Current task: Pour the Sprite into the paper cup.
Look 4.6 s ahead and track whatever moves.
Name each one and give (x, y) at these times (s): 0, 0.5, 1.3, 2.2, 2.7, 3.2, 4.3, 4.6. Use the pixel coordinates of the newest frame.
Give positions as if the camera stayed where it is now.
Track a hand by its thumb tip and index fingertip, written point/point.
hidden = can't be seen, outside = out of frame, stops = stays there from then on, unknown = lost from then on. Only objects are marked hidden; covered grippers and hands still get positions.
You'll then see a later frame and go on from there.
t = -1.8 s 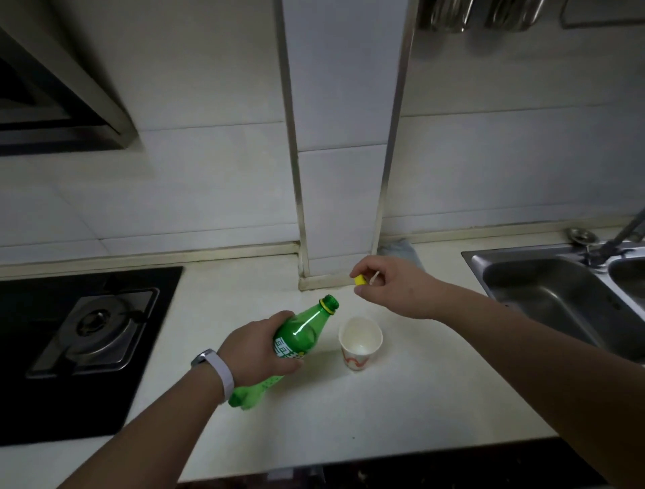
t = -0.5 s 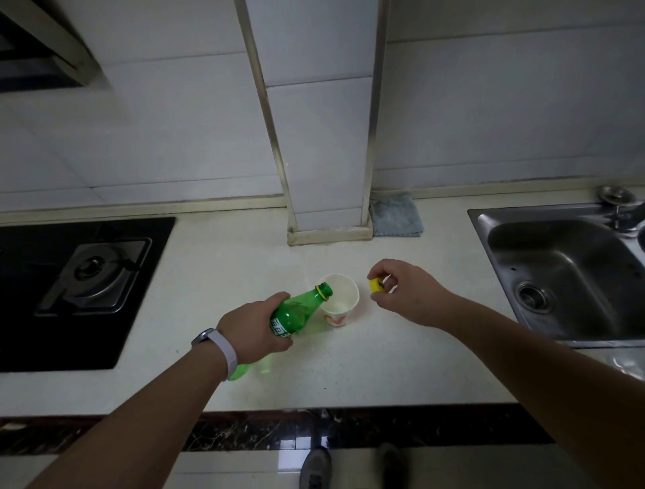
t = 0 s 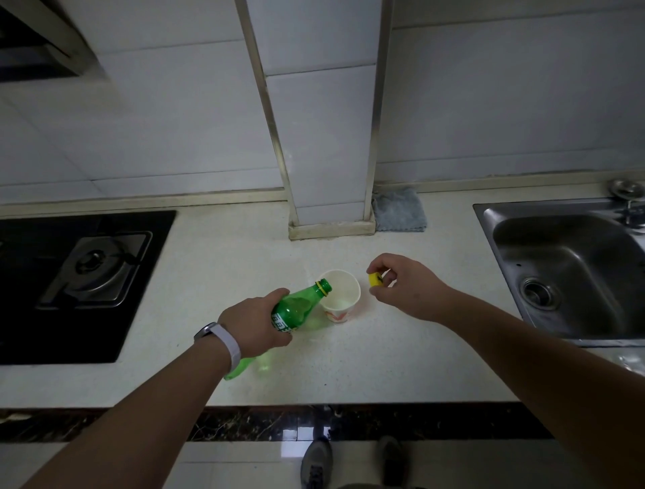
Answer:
green Sprite bottle: (277, 326) (276, 325) (276, 329) (271, 326) (266, 328) (264, 327) (261, 319) (262, 318)
yellow bottle cap: (375, 279) (375, 278) (377, 276) (371, 274) (370, 275) (369, 274) (370, 270) (367, 268)
left hand: (293, 330)/(288, 282) (292, 330)/(288, 285) (294, 333)/(291, 288) (290, 331)/(285, 288) (284, 332)/(282, 291) (283, 332)/(280, 290) (280, 324)/(276, 284) (280, 322)/(277, 283)
right hand: (369, 288)/(368, 273) (368, 287)/(367, 272) (372, 285)/(370, 270) (365, 282)/(362, 267) (364, 284)/(362, 269) (364, 283)/(361, 268) (362, 279)/(361, 264) (361, 277)/(359, 263)

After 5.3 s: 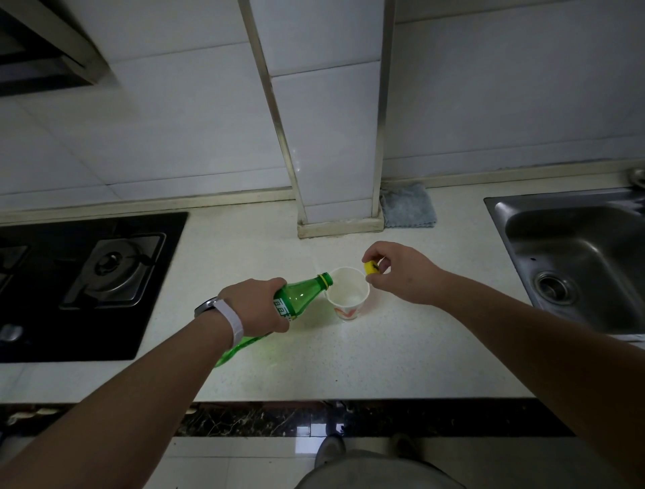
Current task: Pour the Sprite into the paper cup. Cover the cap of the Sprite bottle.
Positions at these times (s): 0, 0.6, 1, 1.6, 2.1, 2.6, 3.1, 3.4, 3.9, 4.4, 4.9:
green Sprite bottle: (273, 315) (273, 314) (281, 307) (291, 284) (296, 289) (294, 300) (287, 299) (281, 301) (284, 298) (291, 297) (298, 299)
yellow bottle cap: (371, 267) (368, 267) (365, 261) (352, 226) (336, 232) (330, 249) (322, 250) (315, 251) (319, 249) (328, 250) (338, 256)
left hand: (291, 318)/(286, 278) (292, 318)/(288, 277) (300, 312)/(294, 267) (315, 295)/(303, 245) (319, 304)/(308, 252) (316, 313)/(306, 258) (309, 313)/(300, 258) (302, 316)/(297, 261) (305, 316)/(299, 259) (312, 314)/(306, 257) (318, 316)/(313, 259)
right hand: (366, 277)/(363, 262) (363, 276)/(360, 261) (360, 271)/(358, 254) (347, 237)/(345, 220) (333, 244)/(326, 226) (321, 255)/(322, 244) (326, 255)/(310, 240) (307, 259)/(312, 236) (309, 262)/(310, 236) (321, 256)/(321, 239) (339, 264)/(334, 249)

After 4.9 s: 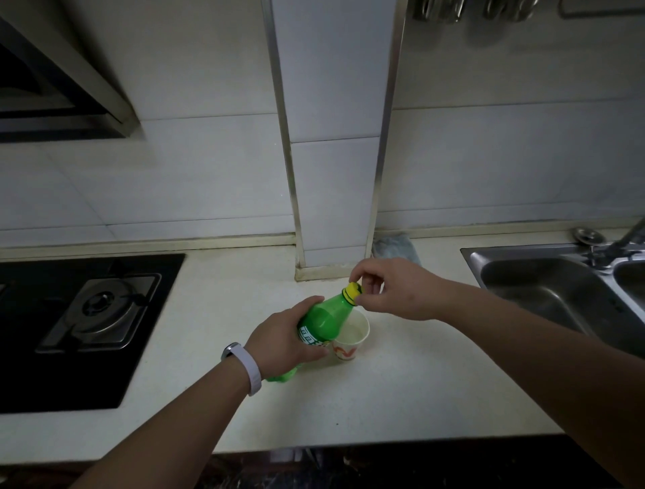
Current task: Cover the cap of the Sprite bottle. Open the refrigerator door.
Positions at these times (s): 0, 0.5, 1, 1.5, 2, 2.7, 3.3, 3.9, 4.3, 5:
green Sprite bottle: (310, 334) (315, 335) (316, 330) (330, 328) (331, 331) (318, 307) (229, 324) outside outside hidden
yellow bottle cap: (353, 291) (360, 296) (359, 287) (372, 284) (373, 288) (309, 248) (187, 257) outside hidden hidden
left hand: (330, 350)/(324, 296) (335, 352)/(328, 298) (337, 338)/(326, 290) (353, 341)/(341, 290) (353, 342)/(340, 293) (337, 315)/(315, 274) (259, 325)/(214, 290) outside unknown
right hand: (354, 298)/(349, 286) (361, 303)/(348, 288) (354, 288)/(364, 290) (373, 294)/(359, 275) (373, 294)/(362, 281) (372, 287)/(359, 251) (308, 303)/(284, 268) outside outside outside

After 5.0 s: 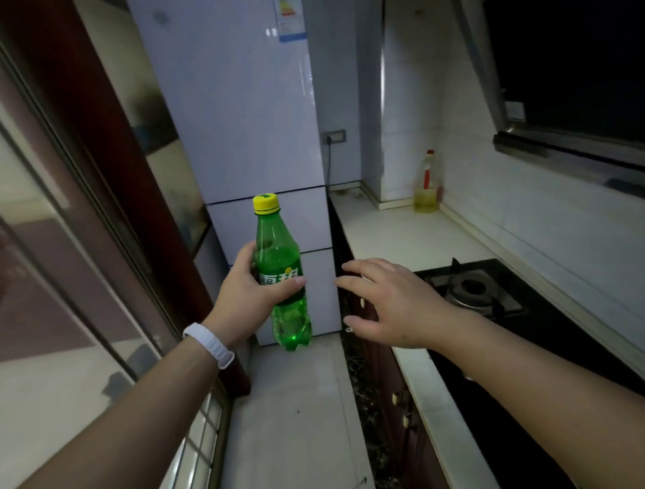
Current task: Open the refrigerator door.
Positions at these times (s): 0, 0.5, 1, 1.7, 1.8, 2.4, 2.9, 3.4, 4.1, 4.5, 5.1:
green Sprite bottle: (280, 278) (222, 248) (176, 206) (192, 179) (195, 177) (185, 176) (187, 178) (187, 180) (173, 177) (170, 181) (182, 198)
yellow bottle cap: (266, 203) (208, 191) (168, 165) (183, 147) (184, 145) (173, 151) (176, 156) (176, 159) (153, 151) (152, 153) (175, 165)
white upper refrigerator door: (237, 81) (237, 81) (237, 81) (237, 81) (237, 81) (237, 81) (231, 99) (233, 103) (227, 109) (236, 110) (237, 112)
left hand: (306, 285)/(281, 246) (240, 248)/(220, 225) (191, 207)/(177, 187) (205, 177)/(192, 166) (206, 176)/(193, 164) (196, 175)/(180, 165) (198, 177)/(181, 166) (198, 178)/(182, 169) (182, 176)/(167, 165) (180, 180)/(167, 169) (193, 198)/(184, 185)
right hand: (345, 317)/(333, 274) (283, 266)/(276, 242) (221, 221)/(221, 205) (221, 190)/(218, 179) (222, 182)/(217, 171) (201, 172)/(193, 165) (188, 158)/(185, 154) (194, 161)/(194, 156) (192, 167)/(196, 167) (187, 167)/(191, 168) (217, 191)/(212, 175)

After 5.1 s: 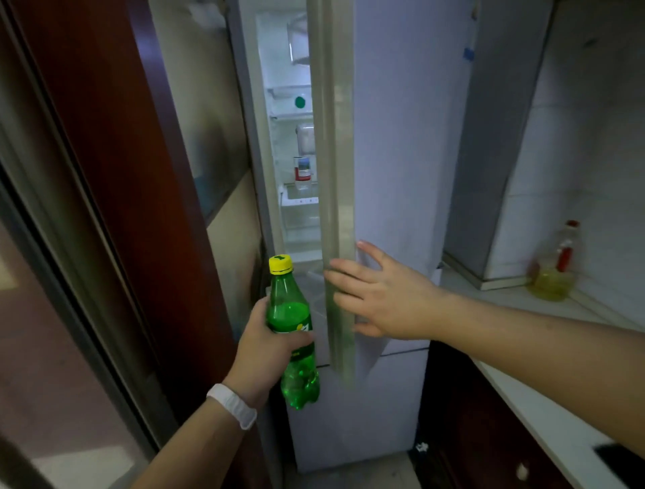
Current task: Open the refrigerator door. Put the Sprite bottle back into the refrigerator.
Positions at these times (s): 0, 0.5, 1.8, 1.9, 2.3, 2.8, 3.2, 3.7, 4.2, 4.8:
green Sprite bottle: (291, 336) (370, 331) (533, 328) (538, 327) (537, 316) (443, 237) (438, 190) (454, 223) (455, 229) (442, 228)
yellow bottle cap: (280, 264) (365, 254) (530, 244) (536, 245) (530, 237) (430, 172) (425, 141) (464, 180) (464, 186) (447, 182)
white upper refrigerator door: (393, 166) (474, 166) (559, 151) (561, 151) stops
left hand: (315, 337)/(294, 305) (400, 342)/(379, 303) (594, 346)/(551, 293) (599, 344)/(553, 293) (597, 329)/(549, 282) (473, 234)/(446, 212) (457, 190)/(437, 170) (469, 225)/(460, 205) (470, 236)/(456, 209) (528, 228)/(499, 191)
right hand: (359, 318)/(349, 286) (501, 353)/(487, 324) outside outside outside (631, 295)/(634, 256) (589, 281)/(598, 251) (582, 280)/(594, 250) (585, 283)/(595, 255) outside

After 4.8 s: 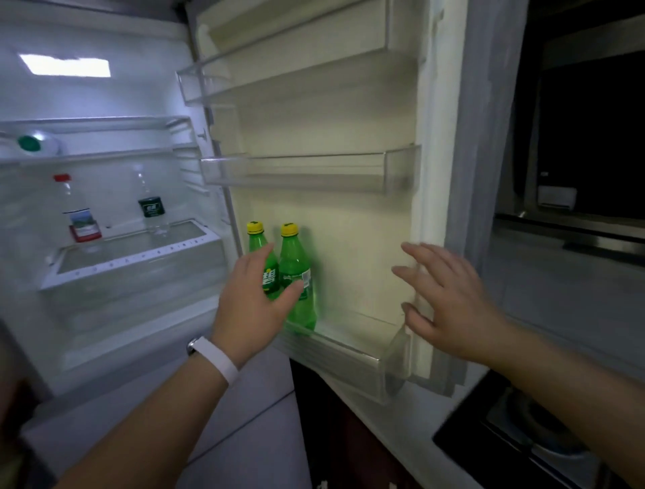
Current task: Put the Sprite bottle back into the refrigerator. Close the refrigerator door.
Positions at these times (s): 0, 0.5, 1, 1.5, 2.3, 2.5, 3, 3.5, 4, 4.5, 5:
white upper refrigerator door: (328, 187) (328, 187) (327, 191) (303, 209) (142, 223) (134, 210) (132, 199) (118, 189) (113, 194) (118, 197) (98, 190)
left hand: (302, 281)/(273, 242) (362, 345)/(331, 288) (340, 390)/(306, 329) outside/(150, 429) outside outside outside outside (27, 376)/outside (25, 367)/outside (63, 356)/(43, 322)
right hand: (406, 306)/(397, 269) (481, 280)/(490, 225) (459, 303)/(475, 237) (403, 379)/(390, 314) (96, 470)/(47, 426) (60, 455)/outside (106, 355)/(57, 310) (115, 323)/(73, 282) (112, 312)/(73, 275) (126, 304)/(86, 275) (130, 307)/(120, 272)

